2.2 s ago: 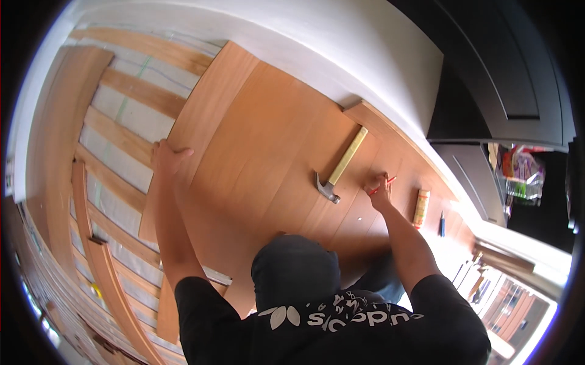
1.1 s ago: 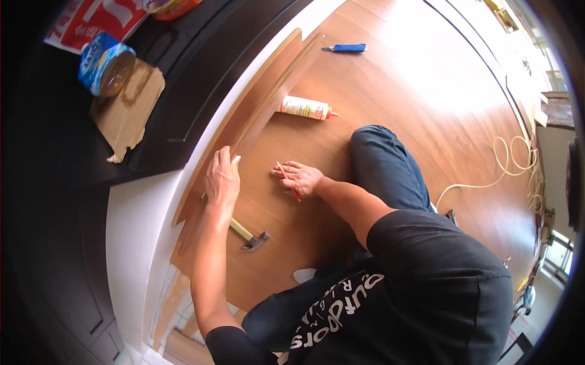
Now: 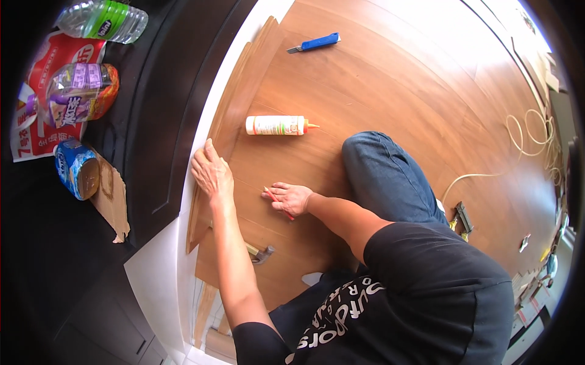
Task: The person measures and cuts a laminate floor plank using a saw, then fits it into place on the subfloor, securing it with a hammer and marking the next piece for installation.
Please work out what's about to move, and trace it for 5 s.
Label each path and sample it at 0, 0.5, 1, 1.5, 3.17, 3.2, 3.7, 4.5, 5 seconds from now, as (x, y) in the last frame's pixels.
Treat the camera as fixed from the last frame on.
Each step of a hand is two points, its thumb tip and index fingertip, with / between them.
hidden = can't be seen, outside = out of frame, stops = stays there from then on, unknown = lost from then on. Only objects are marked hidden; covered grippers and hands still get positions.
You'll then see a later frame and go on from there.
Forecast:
red pencil: (278, 203) (283, 184) (456, 83) (460, 130) (481, 153) (479, 154) (460, 61) outside outside
left hand: (218, 157)/(208, 139) (222, 276)/(200, 267) (259, 276)/(248, 274) (265, 248)/(258, 254) (244, 206)/(246, 207) (246, 208)/(245, 210) outside outside outside
right hand: (280, 207)/(280, 203) (289, 191)/(293, 190) (445, 82)/(448, 72) (449, 136)/(452, 122) (471, 153)/(476, 146) (469, 154)/(474, 148) (452, 60)/(457, 52) outside outside

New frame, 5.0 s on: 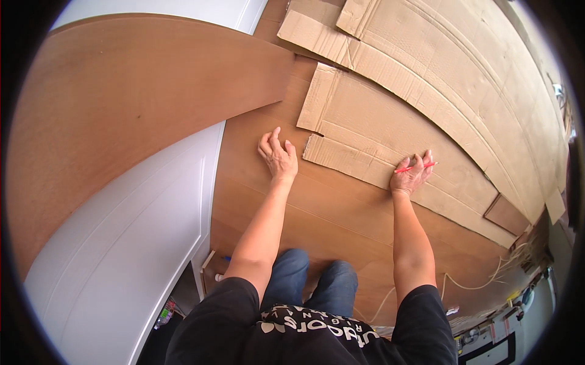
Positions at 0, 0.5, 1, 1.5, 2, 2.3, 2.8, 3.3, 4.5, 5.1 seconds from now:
red pencil: (416, 167) (416, 173) (415, 166) (410, 155) (426, 140) (419, 129) (387, 85) outside (464, 143) (328, 158)
reddish-brown laminate plank: (137, 100) (137, 100) (137, 100) (137, 100) (137, 100) (137, 100) (137, 100) (49, 96) (371, 189) (289, 192)
left hand: (288, 146)/(277, 129) (291, 144)/(282, 127) (290, 139)/(279, 123) (288, 253)/(283, 247) (311, 285)/(321, 274) (319, 293)/(313, 288) (307, 287)/(302, 281) (313, 295)/(307, 291) (314, 297)/(307, 295) (317, 298)/(312, 295)
right hand: (408, 159)/(417, 154) (407, 163)/(417, 159) (409, 157)/(418, 153) (404, 149)/(411, 145) (412, 145)/(420, 132) (374, 183)/(376, 164) (373, 173)/(381, 148) unknown

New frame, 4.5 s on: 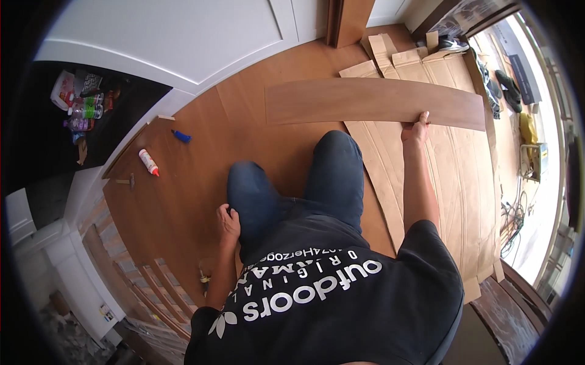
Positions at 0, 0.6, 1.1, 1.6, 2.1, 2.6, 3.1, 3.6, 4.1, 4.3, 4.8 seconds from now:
red pencil: (427, 122) (334, 109) (347, 85) outside (407, 21) (465, 81) (397, 101) (356, 116) (368, 131) (353, 139) (361, 132)
reddish-brown laminate plank: (375, 100) (295, 108) stops
brown laminate plank: (353, 20) (353, 20) (353, 20) outside (392, 11) (355, 47) (251, 160) (245, 169) (268, 157) (278, 152) (295, 150)
left hand: (232, 211)/(227, 205) (234, 214)/(231, 209) (229, 218)/(227, 213) (231, 208)/(229, 205) (233, 209)/(229, 205) (239, 199)/(230, 193) (193, 212)/(201, 197) (198, 227)/(204, 213) (199, 219)/(204, 207) (199, 223)/(206, 213) (204, 211)/(212, 202)
right hand: (427, 111)/(423, 108) (331, 100)/(332, 102) (334, 76)/(348, 79) outside (383, 28)/(387, 20) (463, 46)/(446, 23) (350, 98)/(339, 90) (341, 102)/(328, 99) (355, 116)/(343, 110) (342, 124)/(331, 119) (344, 137)/(337, 130)

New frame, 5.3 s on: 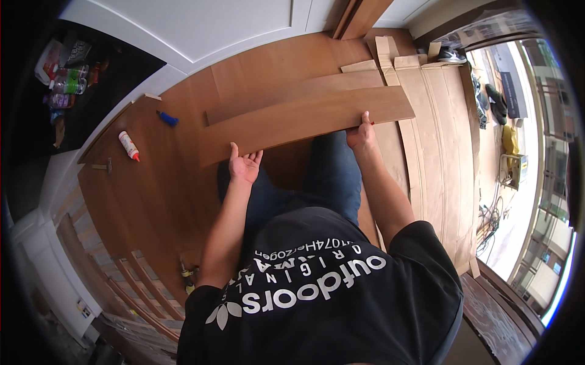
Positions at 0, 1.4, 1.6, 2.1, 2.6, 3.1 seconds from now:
red pencil: (371, 123) (450, 32) (479, 57) (432, 151) (365, 138) (223, 160)
brown laminate plank: (309, 117) (303, 104) (303, 104) hidden hidden hidden
brown laminate plank: (367, 16) (436, 14) (482, 89) (350, 123) (262, 169) (218, 217)
left hand: (231, 142)/(246, 136) (246, 139)/(248, 139) (265, 129)/(265, 127) (321, 103)/(298, 103) (246, 164)/(233, 170) (205, 233)/(219, 235)
right hand: (366, 112)/(360, 109) (437, 21)/(435, 16) (470, 77)/(469, 63) (440, 130)/(426, 115) (348, 126)/(337, 125) (210, 163)/(212, 164)

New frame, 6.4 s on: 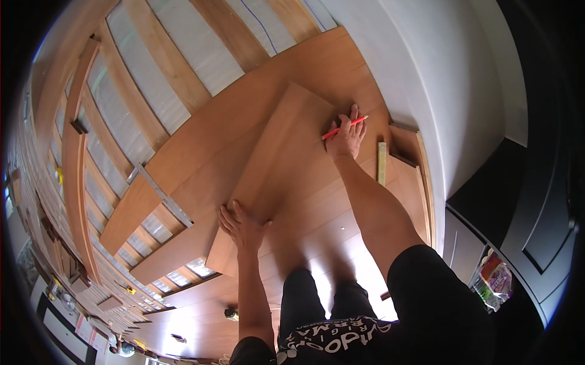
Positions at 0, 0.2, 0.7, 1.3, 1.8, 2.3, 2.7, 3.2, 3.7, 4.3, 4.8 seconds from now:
red pencil: (345, 128) (346, 128) (344, 131) (345, 132) (361, 126) (357, 134) (350, 137) (347, 136) (275, 52) (331, 146) (346, 164)
brown laminate plank: (242, 102) (242, 102) (242, 102) (242, 102) (242, 102) (242, 102) (242, 102) (242, 102) (258, 105) (238, 107) (244, 85)
brown laminate plank: (270, 173) (249, 163) (211, 69) (224, 67) (209, 76) (221, 77) (234, 64) (230, 66) (223, 65) (211, 77) (221, 53)
brown laminate plank: hidden hidden (269, 139) (269, 139) (269, 139) (269, 139) (269, 139) (269, 139) (269, 139) (269, 139) (257, 159)
left hand: (269, 223)/(236, 200) (250, 219)/(221, 188) (195, 109)/(189, 70) (222, 86)/(212, 63) (228, 99)/(217, 83) (220, 109)/(214, 90) (217, 110)/(212, 92) (213, 110)/(209, 91) (210, 104)/(206, 85) (212, 104)/(206, 88) (273, 135)/(251, 123)
right hand: (335, 124)/(343, 116) (334, 123)/(343, 115) (332, 128)/(341, 119) (341, 124)/(352, 115) (350, 120)/(355, 113) (348, 127)/(352, 119) (339, 134)/(347, 123) (336, 130)/(343, 120) (259, 55)/(270, 40) (328, 133)/(337, 122) (333, 158)/(338, 147)

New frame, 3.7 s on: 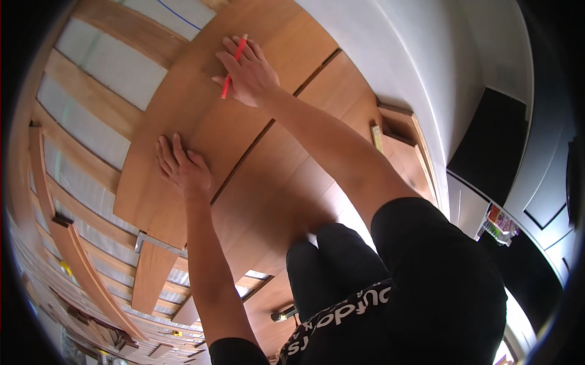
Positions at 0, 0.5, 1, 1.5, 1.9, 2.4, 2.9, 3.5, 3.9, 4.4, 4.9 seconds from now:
red pencil: (233, 67) (322, 143) (342, 156) (332, 160) (326, 166) (325, 166) (330, 161) stops
brown laminate plank: (233, 128) (211, 134) (207, 108) stops
brown laminate plank: (178, 100) (170, 117) (170, 86) stops
brown laminate plank: (270, 164) (270, 164) (252, 181) (257, 152) (272, 134) (267, 134) (270, 143) (260, 146) (262, 139) (264, 141) (263, 145)
left hand: (185, 151)/(172, 133) (186, 148)/(172, 134) (264, 157)/(236, 154) (267, 166)/(236, 152) (266, 168)/(233, 145) (267, 174)/(238, 153) (271, 167)/(246, 149) (267, 164)/(242, 148) (261, 166)/(237, 148) (268, 169)/(236, 153) (272, 168)/(237, 151)
right hand: (216, 77)/(222, 55) (316, 133)/(320, 116) (327, 154)/(330, 142) (319, 163)/(321, 152) (315, 171)/(317, 160) (314, 171)/(316, 161) (319, 165)/(321, 155) stops

